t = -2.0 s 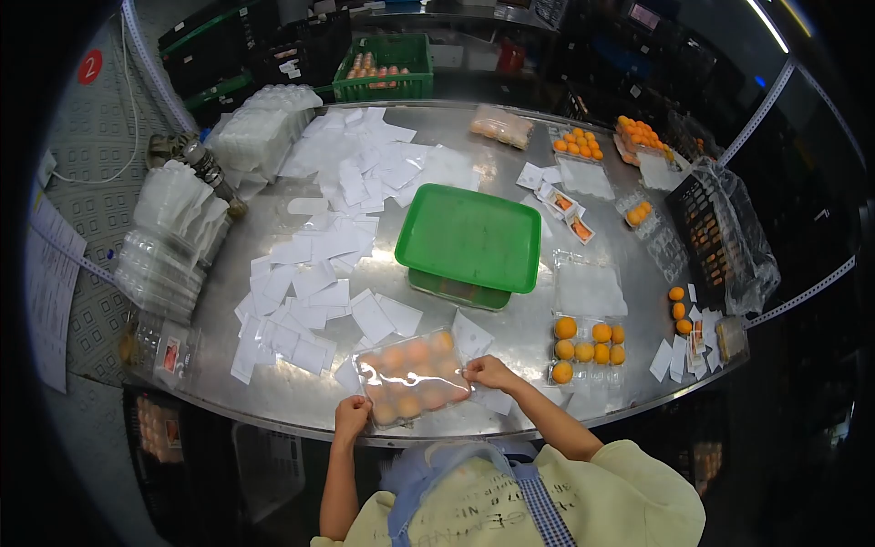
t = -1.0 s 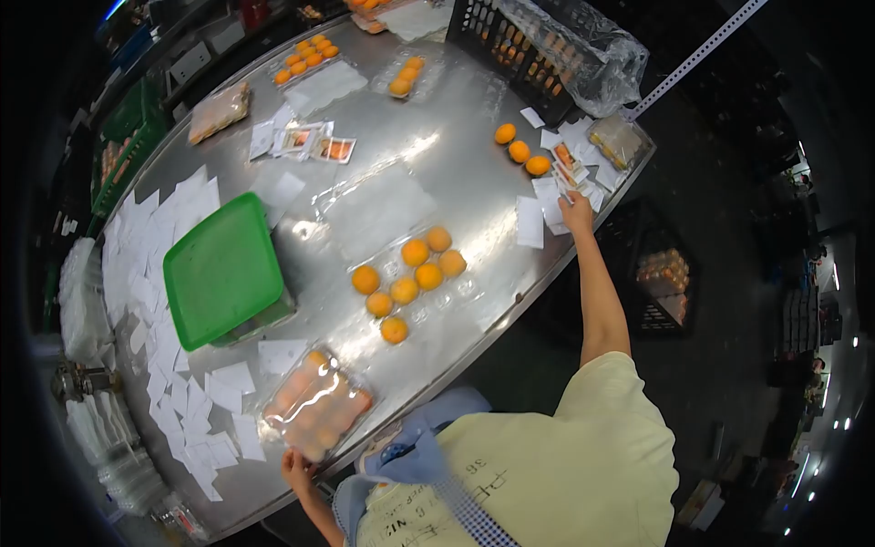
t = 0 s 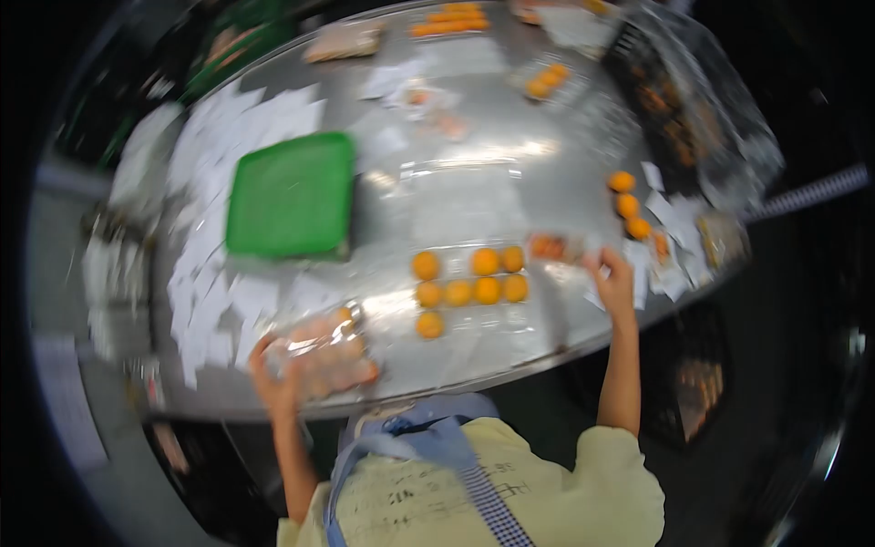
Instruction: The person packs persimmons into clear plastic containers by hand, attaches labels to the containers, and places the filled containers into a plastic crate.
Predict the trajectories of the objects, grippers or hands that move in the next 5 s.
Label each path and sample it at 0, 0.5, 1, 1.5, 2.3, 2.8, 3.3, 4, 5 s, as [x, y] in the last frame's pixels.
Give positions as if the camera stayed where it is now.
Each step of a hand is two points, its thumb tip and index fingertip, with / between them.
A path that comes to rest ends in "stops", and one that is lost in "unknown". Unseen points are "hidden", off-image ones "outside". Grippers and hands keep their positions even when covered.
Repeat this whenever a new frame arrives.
clear plastic container filled with persimmons: [324, 354] [302, 357] stops
persimmon picture label: [558, 249] [318, 396] [289, 402] [291, 397] [292, 391] [300, 400] [302, 404] [303, 406] [298, 386]
left hand: [297, 364]/[269, 343] [325, 385]/[322, 372] [280, 384]/[294, 389] [282, 383]/[299, 383] [284, 381]/[301, 385] [285, 378]/[300, 383] [288, 378]/[305, 378] [285, 377]/[303, 383] [284, 389]/[290, 391]
right hand: [587, 260]/[588, 260] [317, 384]/[306, 371] [287, 397]/[275, 391] [284, 399]/[275, 397] [285, 396]/[281, 394] [288, 394]/[285, 393] [286, 397]/[277, 394] [291, 398]/[283, 396] [310, 373]/[311, 368]

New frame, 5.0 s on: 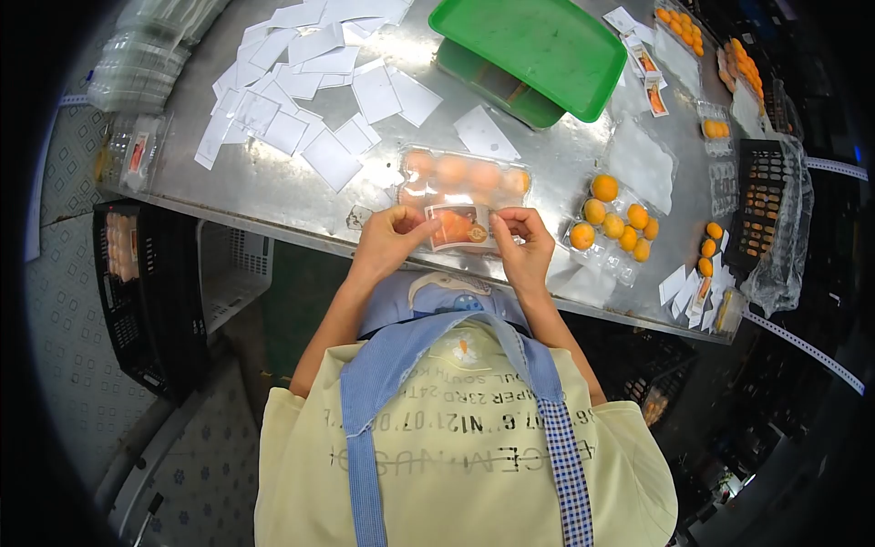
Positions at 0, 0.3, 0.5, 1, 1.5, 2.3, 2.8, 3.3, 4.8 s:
clear plastic container filled with persimmons: [463, 196] [463, 196] [463, 196] [463, 196] [463, 196] [462, 201] [422, 212] [263, 206] [122, 248]
persimmon picture label: [458, 227] [452, 226] [456, 211] [459, 201] [459, 200] [459, 201] [408, 217] [203, 243] [129, 250]
left hand: [432, 222]/[424, 226] [428, 217]/[422, 225] [432, 202]/[420, 210] [435, 193]/[421, 200] [435, 193]/[423, 198] [428, 210]/[386, 178] [379, 219]/[355, 177] [238, 259]/[236, 225] [132, 251]/[119, 243]
right hand: [493, 220]/[498, 216] [491, 220]/[495, 220] [494, 208]/[499, 208] [493, 198]/[501, 197] [493, 197]/[501, 197] [511, 204]/[539, 188] [486, 220]/[492, 197] [327, 203]/[325, 192] [271, 214]/[275, 212]

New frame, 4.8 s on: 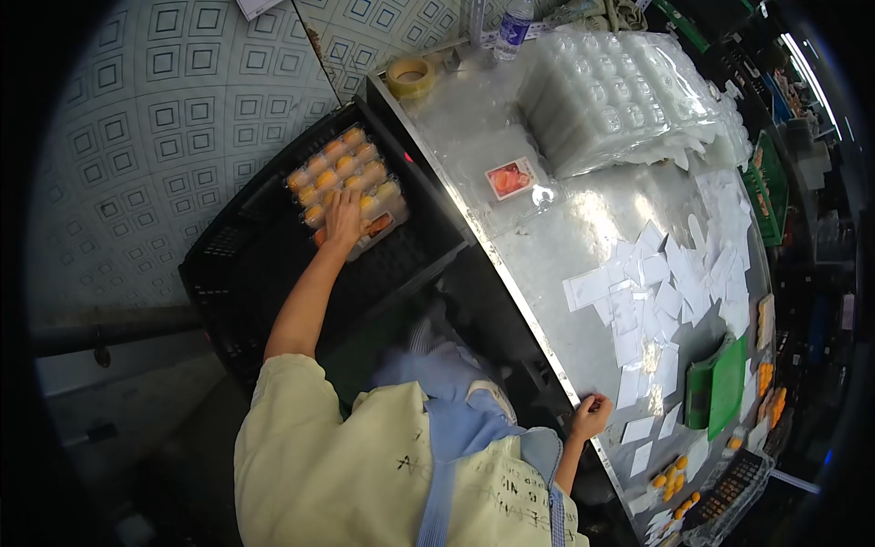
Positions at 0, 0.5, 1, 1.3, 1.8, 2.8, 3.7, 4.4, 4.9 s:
clear plastic container filled with persimmons: [347, 193] [350, 192] [366, 215] [363, 205] stops
persimmon picture label: [377, 226] [378, 225] [391, 249] [405, 275] [452, 353] hidden hidden hidden hidden
orange persimmon: [659, 481] [659, 481] [659, 481] [659, 481] [659, 481] [659, 481] [671, 462] [667, 497] [670, 499]
left hand: [368, 222]/[360, 191] [367, 219]/[353, 179] [349, 185]/[327, 168] [488, 230]/[483, 220] [575, 398]/[582, 394] [641, 456]/[645, 447] [650, 481]/[654, 475] [683, 501]/[682, 500] [685, 506]/[687, 497]
right hand: [593, 397]/[596, 398] [594, 397]/[596, 398] [598, 406]/[600, 406] [590, 456]/[591, 456] [534, 506]/[535, 504] [560, 515]/[559, 513] [677, 479]/[687, 470] [681, 511]/[688, 502] [688, 510]/[690, 504]

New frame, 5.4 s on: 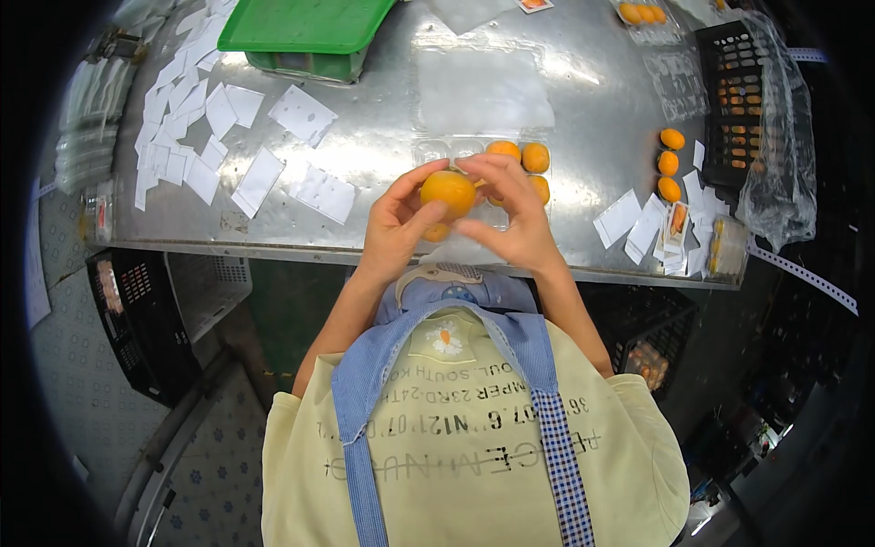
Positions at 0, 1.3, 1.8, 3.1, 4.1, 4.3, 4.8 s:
yellow-orange persimmon: [462, 174] [462, 174] [468, 198] [457, 210] [451, 199] [445, 199] [443, 197]
left hand: [442, 200]/[445, 163] [400, 188]/[407, 200] [436, 196]/[450, 179] [428, 191]/[469, 186] [437, 203]/[458, 183] [455, 224]/[442, 176] [440, 201]/[441, 177]
right hand: [458, 216]/[460, 170] [491, 196]/[491, 163] [468, 223]/[477, 175] [487, 173]/[466, 180] [478, 181]/[462, 174] [489, 176]/[471, 170] [467, 191]/[461, 168]

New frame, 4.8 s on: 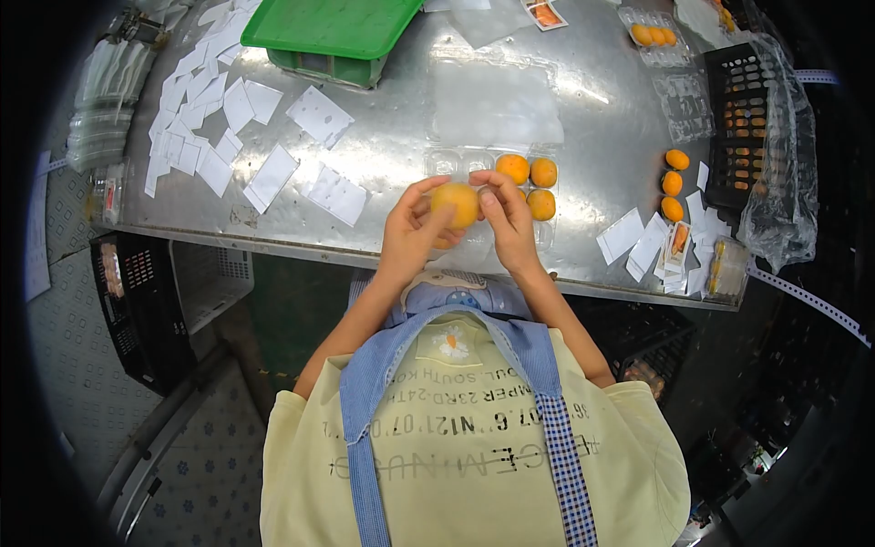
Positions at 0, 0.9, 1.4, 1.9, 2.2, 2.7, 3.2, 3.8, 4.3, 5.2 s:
yellow-orange persimmon: [454, 205] [457, 208] [458, 208] [469, 209] [759, 152] hidden hidden hidden hidden hidden
orange persimmon: [511, 170] [511, 170] [511, 170] [511, 170] [511, 170] [511, 170] [508, 179] [473, 205] stops
left hand: [452, 207]/[454, 185] [447, 206]/[454, 182] [445, 205]/[457, 181] [449, 204]/[456, 182] [450, 202]/[451, 180] [445, 204]/[450, 202] [459, 201]/[464, 182] [459, 203]/[475, 178] [455, 206]/[473, 188] [479, 232]/[462, 169]
right hand: [478, 200]/[473, 178] [467, 227]/[465, 186] [467, 230]/[464, 187] [467, 230]/[471, 185] [769, 169]/[758, 150] [558, 172]/[565, 146] [508, 197]/[516, 157] [488, 202]/[480, 174] [487, 196]/[476, 177] [494, 201]/[483, 176]

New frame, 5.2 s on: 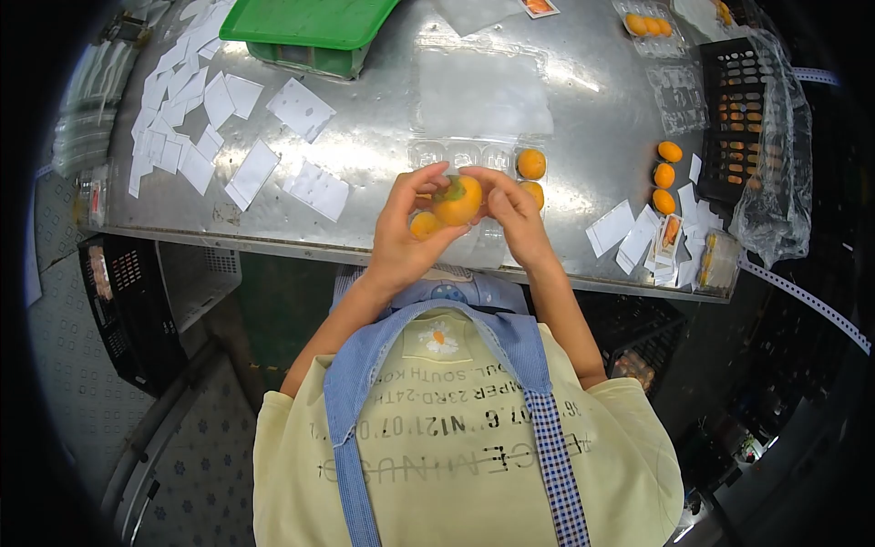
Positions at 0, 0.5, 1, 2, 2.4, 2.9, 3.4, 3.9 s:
orange persimmon: [458, 200] [463, 202] [463, 207] [443, 201] [446, 209] [496, 166] [463, 158] [465, 157]
left hand: [464, 229]/[445, 165] [465, 230]/[455, 169] [451, 219]/[448, 185] [423, 184]/[439, 188] [429, 194]/[439, 188] [397, 194]/[392, 176] [404, 205]/[406, 196] [406, 204]/[410, 196]
right hand: [479, 196]/[468, 171] [491, 184]/[449, 191] [489, 180]/[446, 204] [451, 229]/[452, 180] [448, 233]/[449, 185] [490, 183]/[504, 149] [466, 176]/[469, 142] [472, 174]/[464, 143]

